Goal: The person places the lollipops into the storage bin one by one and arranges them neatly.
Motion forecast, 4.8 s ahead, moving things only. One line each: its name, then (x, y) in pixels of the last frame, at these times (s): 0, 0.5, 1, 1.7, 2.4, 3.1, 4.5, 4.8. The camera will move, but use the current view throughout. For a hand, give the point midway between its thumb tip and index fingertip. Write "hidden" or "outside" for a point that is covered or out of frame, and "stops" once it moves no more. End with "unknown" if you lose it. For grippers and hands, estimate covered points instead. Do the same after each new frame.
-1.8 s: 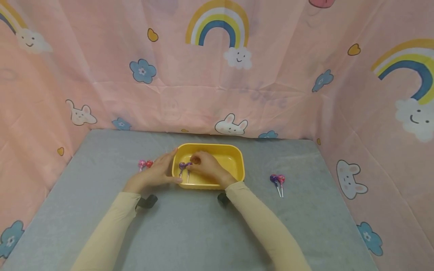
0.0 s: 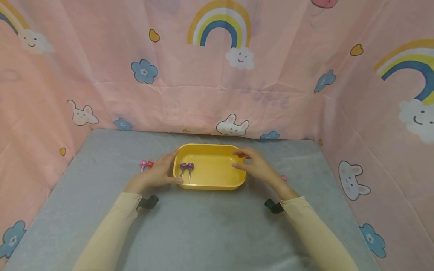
right hand: (239, 158) (258, 157) (270, 160) (277, 167) (279, 174) (279, 177) stops

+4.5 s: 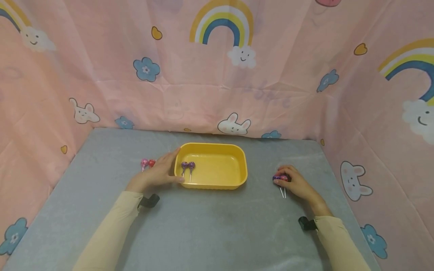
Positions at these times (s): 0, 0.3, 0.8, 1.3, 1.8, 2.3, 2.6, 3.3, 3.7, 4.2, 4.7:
purple lollipop: (278, 181) (278, 181) (278, 179) (278, 174) (274, 168) (264, 164) (259, 161) (244, 159) (236, 158) (226, 158) (218, 158)
right hand: (280, 178) (280, 178) (281, 176) (282, 170) (277, 163) (268, 159) (263, 157) (249, 154) (241, 154) (231, 154) (223, 154)

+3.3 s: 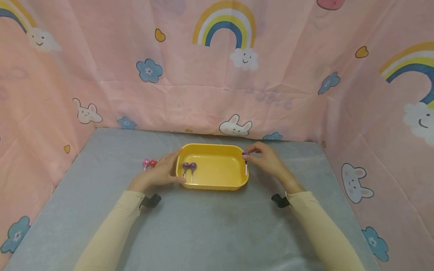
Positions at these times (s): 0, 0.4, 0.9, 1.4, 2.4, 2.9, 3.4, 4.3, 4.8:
purple lollipop: (245, 160) (238, 159) (228, 159) (219, 159) (207, 159) (204, 160) (200, 162) (200, 166) (199, 167)
right hand: (250, 155) (242, 155) (232, 155) (224, 155) (212, 155) (208, 156) (205, 158) (205, 162) (205, 164)

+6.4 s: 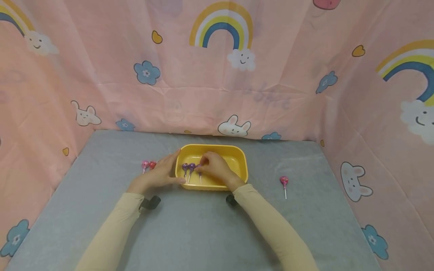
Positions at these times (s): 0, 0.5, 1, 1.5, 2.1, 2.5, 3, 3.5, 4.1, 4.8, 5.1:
right hand: (204, 167) (206, 167) (206, 167) (205, 167) (202, 164) (200, 166) (200, 166) (204, 162) (222, 159) (245, 158) (253, 158)

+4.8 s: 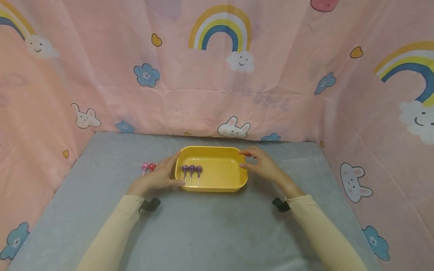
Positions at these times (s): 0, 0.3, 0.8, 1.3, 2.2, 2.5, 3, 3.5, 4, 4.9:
right hand: (245, 159) (253, 159) (265, 160) (276, 162) (287, 172) (289, 175) (289, 178) stops

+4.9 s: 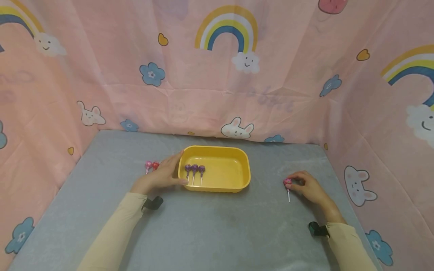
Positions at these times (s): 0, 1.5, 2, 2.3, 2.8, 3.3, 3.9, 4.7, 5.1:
pink lollipop: (288, 186) (272, 171) (263, 166) (259, 164) (252, 161) (244, 159) (233, 156) (218, 158) (214, 159)
right hand: (292, 181) (275, 166) (267, 162) (263, 160) (256, 158) (248, 156) (237, 154) (223, 155) (219, 157)

